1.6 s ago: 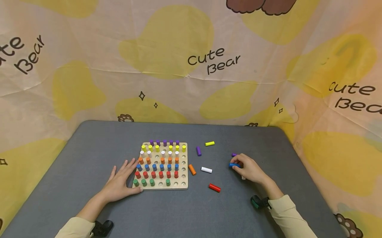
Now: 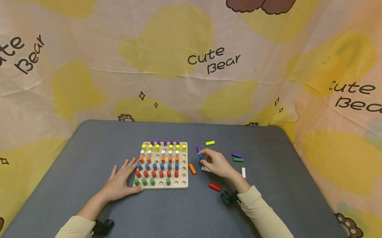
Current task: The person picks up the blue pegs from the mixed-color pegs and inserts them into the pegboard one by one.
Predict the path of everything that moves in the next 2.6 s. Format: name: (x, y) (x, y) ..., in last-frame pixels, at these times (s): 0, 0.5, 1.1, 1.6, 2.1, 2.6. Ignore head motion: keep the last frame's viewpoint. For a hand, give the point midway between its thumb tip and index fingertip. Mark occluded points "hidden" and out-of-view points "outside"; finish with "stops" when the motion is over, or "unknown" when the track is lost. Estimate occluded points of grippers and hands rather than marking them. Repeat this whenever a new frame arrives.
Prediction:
blue cylindrical peg: (201, 158) (193, 159) (185, 162) (184, 165) stops
right hand: (197, 159) (189, 160) (181, 163) (180, 166) stops

